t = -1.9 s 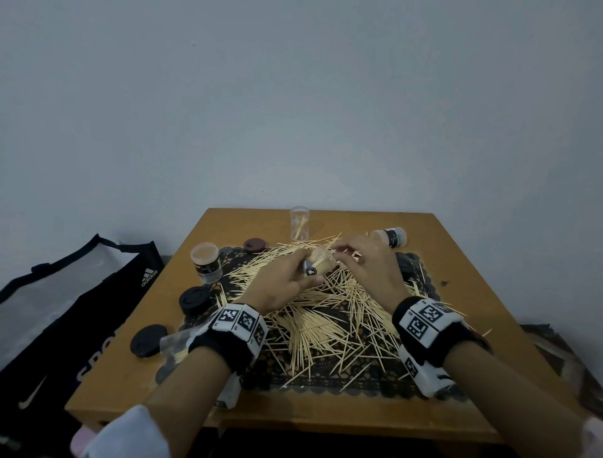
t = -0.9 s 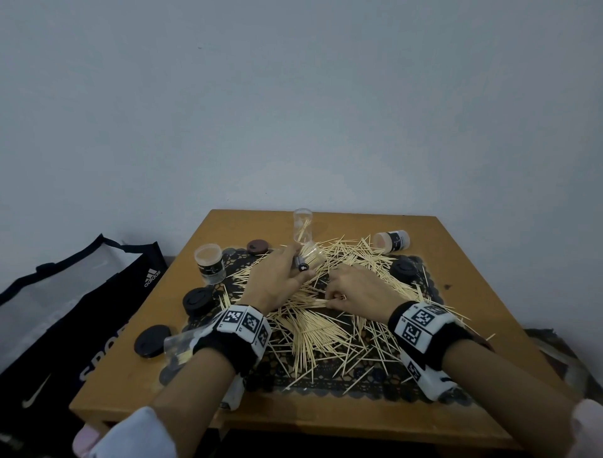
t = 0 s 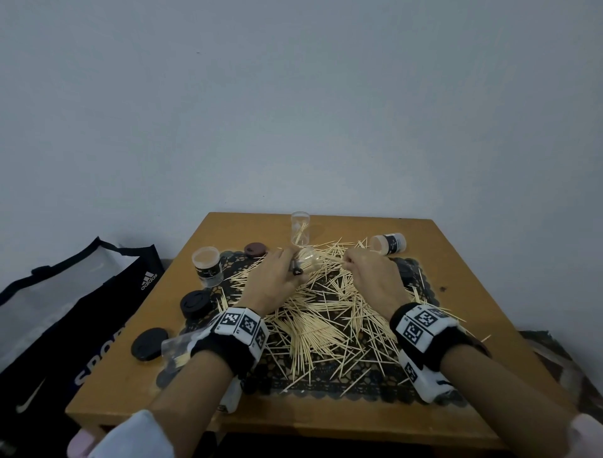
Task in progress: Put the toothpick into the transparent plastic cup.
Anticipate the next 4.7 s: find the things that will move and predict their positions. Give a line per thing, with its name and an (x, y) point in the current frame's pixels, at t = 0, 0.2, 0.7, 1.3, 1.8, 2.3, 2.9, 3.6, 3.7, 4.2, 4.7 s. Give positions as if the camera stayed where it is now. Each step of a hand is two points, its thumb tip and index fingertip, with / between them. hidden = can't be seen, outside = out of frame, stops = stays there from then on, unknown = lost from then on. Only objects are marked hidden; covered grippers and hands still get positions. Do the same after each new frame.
clear plastic toothpick cup with dark label: (305, 262) (313, 271) (320, 277) (320, 276) (320, 275) (321, 278) (316, 265) (307, 257) stops
left hand: (310, 274)/(299, 249) (317, 283)/(311, 255) (325, 290)/(320, 266) (325, 288)/(321, 265) (326, 286)/(322, 263) (327, 290)/(322, 266) (323, 277)/(311, 254) (317, 268)/(303, 248) stops
right hand: (344, 260)/(347, 267) (342, 265)/(342, 270) (335, 268)/(335, 263) (342, 266)/(333, 257) (341, 262)/(333, 259) (341, 262)/(333, 259) (340, 268)/(336, 222) (330, 283)/(328, 255) (326, 308)/(327, 272) (330, 303)/(332, 283) (330, 302)/(341, 287)

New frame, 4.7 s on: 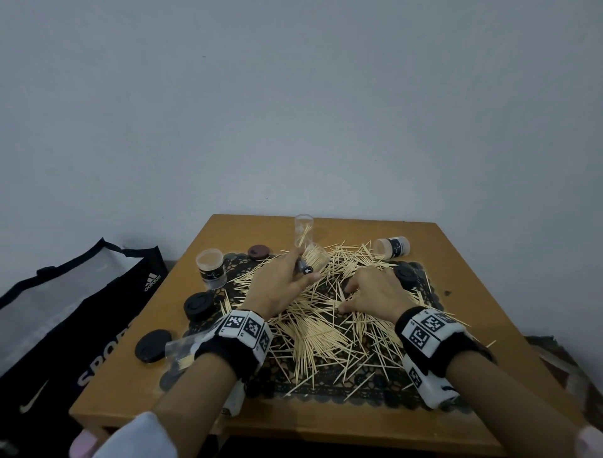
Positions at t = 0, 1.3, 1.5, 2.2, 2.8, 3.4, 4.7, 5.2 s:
clear plastic toothpick cup with dark label: (312, 261) (312, 263) (312, 263) (307, 263) (316, 272) (323, 277) (328, 284) (325, 277)
small bunch of wooden toothpicks: (330, 303) (330, 299) (329, 301) (330, 290) (333, 269) (333, 265) (334, 274) hidden
left hand: (322, 271)/(307, 247) (321, 273)/(307, 255) (322, 273)/(307, 254) (315, 273)/(301, 249) (321, 285)/(314, 256) (328, 288)/(320, 264) (333, 296)/(327, 273) (331, 288)/(323, 264)
right hand: (334, 306)/(345, 290) (335, 299)/(339, 297) (326, 309)/(329, 289) (330, 287)/(334, 288) (345, 265)/(346, 273) (353, 279)/(330, 252) (348, 281)/(321, 244) (339, 263)/(337, 227)

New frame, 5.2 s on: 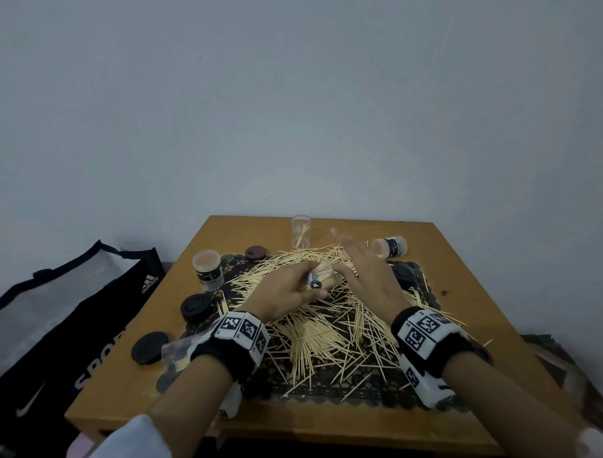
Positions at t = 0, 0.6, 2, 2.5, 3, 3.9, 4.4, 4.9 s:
clear plastic toothpick cup with dark label: (322, 278) (323, 279) (307, 265) (309, 266) (294, 260) (318, 280) stops
small bunch of wooden toothpicks: hidden hidden (317, 305) (320, 307) (323, 284) (328, 267) (331, 271) (329, 274)
left hand: (328, 289)/(320, 264) (329, 293)/(323, 267) (321, 279)/(302, 255) (325, 279)/(307, 256) (305, 269)/(286, 246) (329, 296)/(317, 269) (332, 299)/(322, 279) (332, 299)/(322, 281)
right hand: (335, 263)/(334, 227) (338, 264)/(329, 245) (325, 294)/(325, 276) (326, 309)/(324, 303) (328, 282)/(328, 282) (342, 273)/(330, 261) (337, 270)/(329, 260) (334, 270)/(329, 270)

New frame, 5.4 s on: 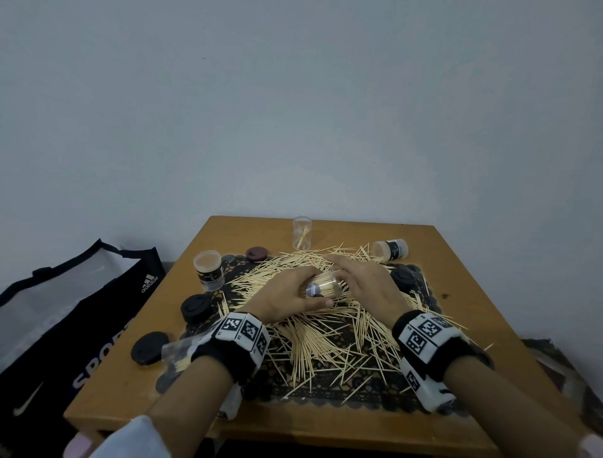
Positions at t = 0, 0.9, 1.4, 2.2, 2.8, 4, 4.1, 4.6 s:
clear plastic toothpick cup with dark label: (322, 286) (299, 256) (305, 267) (296, 267) (308, 275) (317, 285) (318, 287) (321, 291)
small bunch of wooden toothpicks: hidden (322, 309) (327, 308) (328, 265) (325, 269) (327, 275) (328, 276) (336, 276)
left hand: (334, 301)/(324, 283) (317, 265)/(294, 252) (317, 277)/(302, 256) (302, 275)/(291, 254) (320, 283)/(308, 260) (330, 295)/(323, 281) (331, 299)/(324, 285) (333, 303)/(328, 286)
right hand: (337, 272)/(324, 253) (325, 308)/(327, 291) (331, 304)/(336, 304) (338, 266)/(338, 269) (336, 267)/(336, 269) (339, 277)/(328, 275) (339, 277)/(328, 275) (338, 273)/(331, 268)

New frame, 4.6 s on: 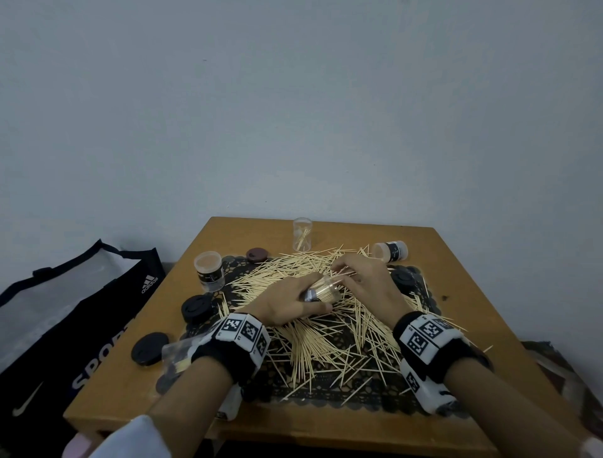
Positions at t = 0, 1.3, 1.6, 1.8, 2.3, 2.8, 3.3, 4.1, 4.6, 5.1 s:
clear plastic toothpick cup with dark label: (321, 292) (322, 289) (322, 289) (319, 279) (315, 275) (310, 270) (308, 272) (298, 271) (310, 277) (317, 280)
small bunch of wooden toothpicks: hidden hidden hidden hidden hidden hidden (328, 306) (331, 265) (327, 272) (331, 272)
left hand: (333, 304)/(328, 288) (334, 302)/(327, 288) (336, 301)/(327, 288) (331, 289)/(320, 281) (331, 286)/(318, 274) (323, 282)/(309, 259) (320, 286)/(306, 261) (299, 281)/(296, 255) (319, 290)/(313, 259) (324, 293)/(317, 263)
right hand: (338, 275)/(331, 269) (341, 276)/(327, 270) (338, 273)/(323, 263) (343, 269)/(327, 243) (344, 279)/(318, 256) (332, 290)/(333, 268) (332, 306)/(335, 303) (343, 265)/(341, 267) (338, 274)/(335, 274) (343, 276)/(336, 272)

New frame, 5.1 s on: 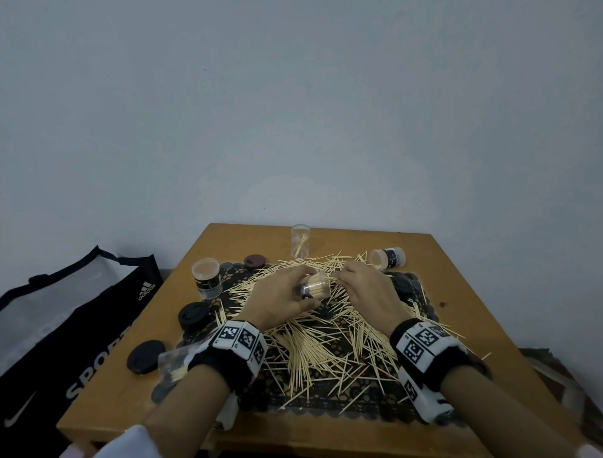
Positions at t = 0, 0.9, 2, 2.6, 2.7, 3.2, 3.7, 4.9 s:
right hand: (341, 282)/(334, 278) (338, 283)/(324, 253) (335, 279)/(329, 267) (341, 278)/(330, 271) (339, 277)/(331, 271) (343, 275)/(329, 270) (346, 270)/(335, 270) (341, 278)/(332, 271)

